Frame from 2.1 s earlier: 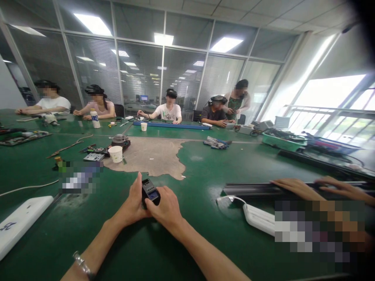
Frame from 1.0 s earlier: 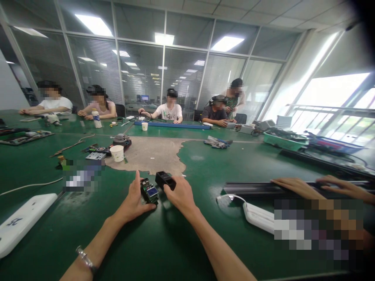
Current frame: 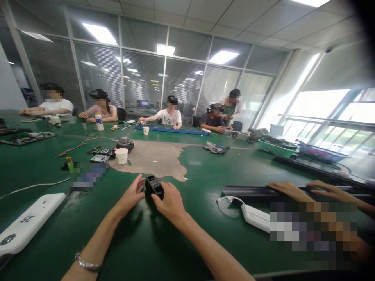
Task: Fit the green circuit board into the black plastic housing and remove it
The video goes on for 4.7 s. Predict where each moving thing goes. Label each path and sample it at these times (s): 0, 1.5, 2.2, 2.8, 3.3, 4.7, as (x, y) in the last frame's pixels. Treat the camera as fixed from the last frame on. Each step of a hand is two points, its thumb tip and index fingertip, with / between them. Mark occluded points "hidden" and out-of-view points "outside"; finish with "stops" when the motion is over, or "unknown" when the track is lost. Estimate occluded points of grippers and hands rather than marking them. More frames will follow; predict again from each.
black plastic housing: (155, 187) (171, 191) (160, 187) (156, 193) (158, 191) (161, 185)
left hand: (145, 195)/(143, 174) (146, 195)/(149, 179) (145, 193)/(149, 180) (146, 191)/(148, 181) (146, 192)/(149, 181) (148, 190)/(150, 183)
right hand: (155, 194)/(160, 190) (172, 197)/(176, 193) (161, 193)/(164, 187) (158, 201)/(161, 190) (160, 198)/(163, 187) (165, 192)/(169, 181)

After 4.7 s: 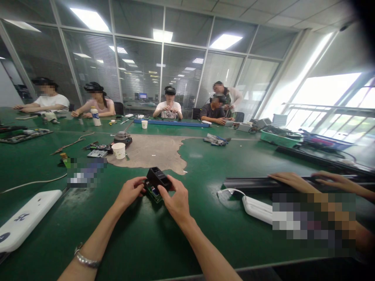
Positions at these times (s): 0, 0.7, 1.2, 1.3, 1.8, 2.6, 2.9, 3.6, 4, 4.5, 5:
black plastic housing: (159, 180) (154, 189) (153, 190) (154, 190) (169, 178) (163, 188) (169, 185) (157, 184) (152, 185) (151, 191) (158, 180)
right hand: (163, 187)/(168, 175) (157, 197)/(159, 186) (152, 201)/(158, 195) (153, 199)/(158, 195) (173, 184)/(174, 179) (166, 195)/(170, 192) (171, 192)/(176, 188) (161, 184)/(162, 186) (154, 189)/(159, 191) (152, 199)/(158, 195) (160, 186)/(164, 186)

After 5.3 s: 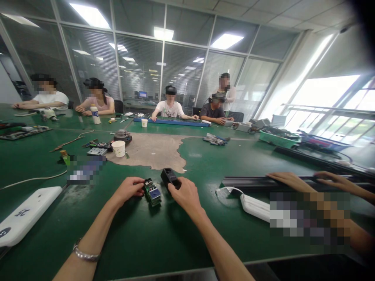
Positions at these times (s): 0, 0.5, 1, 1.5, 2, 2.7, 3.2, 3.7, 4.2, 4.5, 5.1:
black plastic housing: (171, 180) (168, 185) (159, 181) (151, 184) (151, 189) (169, 176) (168, 184) (158, 180) (151, 185) (150, 190) (153, 183)
right hand: (173, 184)/(177, 185) (170, 191)/(175, 187) (161, 185)/(164, 187) (151, 189)/(159, 187) (152, 198)/(158, 193) (171, 181)/(175, 175) (169, 191)/(175, 187) (160, 184)/(164, 182) (152, 191)/(158, 188) (152, 197)/(157, 193) (155, 189)/(160, 185)

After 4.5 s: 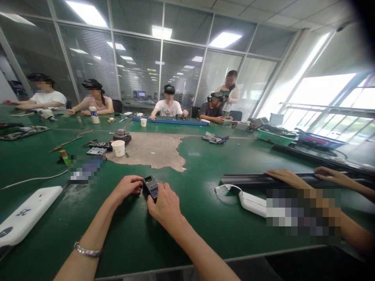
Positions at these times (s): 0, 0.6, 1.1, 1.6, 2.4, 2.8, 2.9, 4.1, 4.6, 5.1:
black plastic housing: (151, 188) (154, 181) (172, 181) (172, 182) (152, 183) (152, 189) (152, 189) (170, 182) (163, 181) (154, 183)
right hand: (152, 196)/(158, 191) (155, 187)/(160, 183) (174, 186)/(179, 185) (174, 186)/(177, 184) (154, 189)/(159, 186) (154, 197)/(159, 191) (154, 197)/(159, 190) (173, 187)/(177, 185) (166, 183)/(167, 184) (156, 187)/(161, 186)

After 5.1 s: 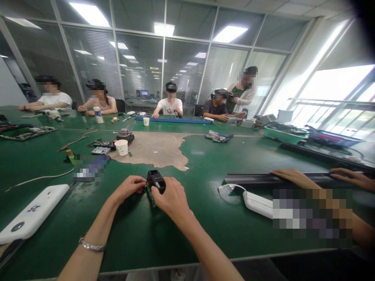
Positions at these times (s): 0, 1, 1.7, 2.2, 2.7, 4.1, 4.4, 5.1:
black plastic housing: (156, 182) (153, 191) (175, 181) (177, 186) (168, 184) (158, 190) (167, 178) (169, 178)
green circuit board: (151, 195) hidden (155, 193) (155, 193) (156, 193) hidden (158, 195) (159, 194)
left hand: (148, 184)/(149, 185) (147, 183)/(148, 185) (148, 182)/(147, 185) (151, 183)/(150, 186) (149, 184)/(148, 187) (148, 182)/(148, 184) (147, 184)/(149, 183) (149, 194)/(152, 189)
right hand: (157, 187)/(163, 185) (153, 199)/(160, 194) (176, 187)/(180, 183) (178, 193)/(181, 185) (171, 189)/(172, 185) (159, 197)/(163, 192) (172, 181)/(172, 177) (172, 183)/(172, 180)

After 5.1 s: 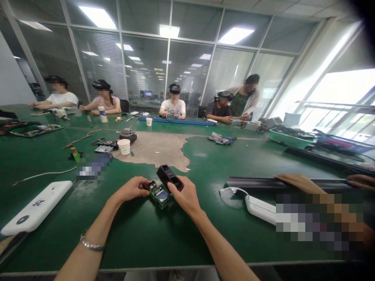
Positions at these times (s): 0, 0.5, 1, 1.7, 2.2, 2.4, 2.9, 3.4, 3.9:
black plastic housing: (169, 179) (158, 187) (156, 192) (161, 179) (177, 187) (176, 185) (158, 182) (153, 189) (154, 184)
left hand: (149, 193)/(152, 189) (149, 190)/(149, 187) (149, 183)/(151, 182) (147, 182)/(150, 179) (149, 184)/(152, 182) stops
right hand: (172, 183)/(173, 180) (159, 192)/(164, 190) (156, 199)/(162, 195) (165, 181)/(168, 181) (178, 193)/(185, 190) (178, 191)/(184, 188) (160, 187)/(165, 184) (154, 195)/(159, 191) (154, 191)/(160, 186)

